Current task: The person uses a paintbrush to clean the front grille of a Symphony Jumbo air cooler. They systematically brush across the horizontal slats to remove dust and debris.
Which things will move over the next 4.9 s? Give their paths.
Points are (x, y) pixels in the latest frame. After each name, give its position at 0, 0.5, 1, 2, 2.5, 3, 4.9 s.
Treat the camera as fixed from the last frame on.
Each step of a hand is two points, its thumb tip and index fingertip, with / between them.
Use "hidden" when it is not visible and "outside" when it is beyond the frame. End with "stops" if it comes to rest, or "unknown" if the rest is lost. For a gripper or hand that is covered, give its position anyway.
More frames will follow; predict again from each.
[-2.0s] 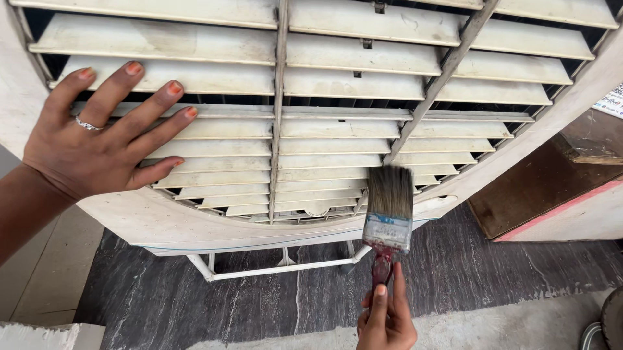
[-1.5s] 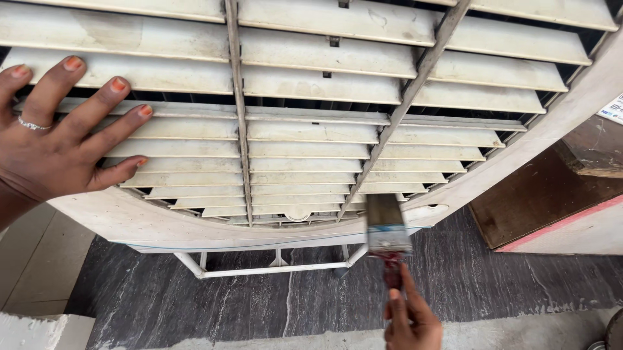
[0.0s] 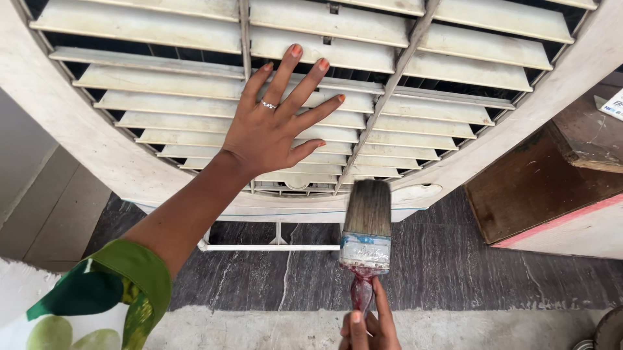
paintbrush with dark red handle: (365, 258) (266, 77) (279, 56) outside outside outside outside
left hand: (329, 142)/(343, 100) (303, 127)/(278, 103) (290, 102)/(255, 113) outside unknown
right hand: (357, 305)/(377, 277) (300, 159)/(315, 115) (303, 149)/(333, 81) outside (545, 13)/outside outside outside

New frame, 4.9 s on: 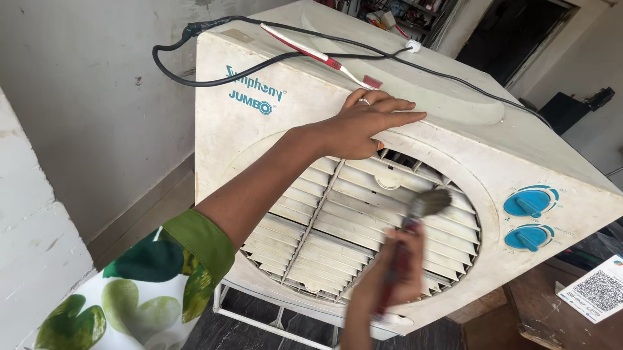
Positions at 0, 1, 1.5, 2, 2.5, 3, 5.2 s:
paintbrush with dark red handle: (404, 243) (346, 291) (249, 282) (369, 311) (534, 261) (395, 300) outside
left hand: (373, 143)/(426, 112) (334, 122)/(325, 65) (331, 122)/(319, 72) (335, 116)/(314, 74) (326, 123)/(312, 76) (334, 123)/(307, 111) (327, 128)/(312, 73)
right hand: (401, 235)/(405, 236) (337, 304)/(341, 303) (256, 282)/(254, 280) (370, 314)/(372, 316) (516, 316)/(523, 309) (403, 305)/(402, 307) outside

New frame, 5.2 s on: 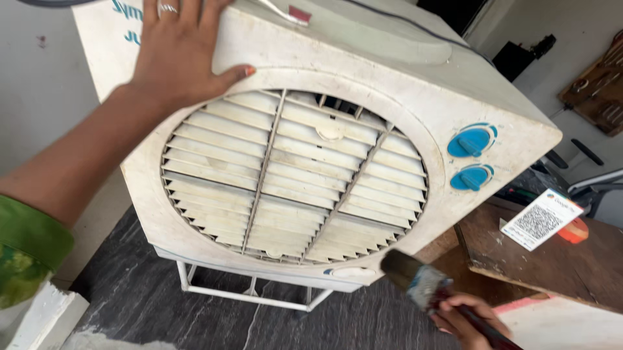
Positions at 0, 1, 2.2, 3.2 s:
paintbrush with dark red handle: (443, 297) (412, 37) stops
red and white toothbrush: (277, 10) (277, 10) (404, 54) (363, 254)
left hand: (249, 71)/(220, 2) (247, 73)/outside (258, 61)/outside (287, 181)/(275, 141)
right hand: (443, 299)/(448, 297) outside (400, 110)/(407, 107) (361, 247)/(357, 245)

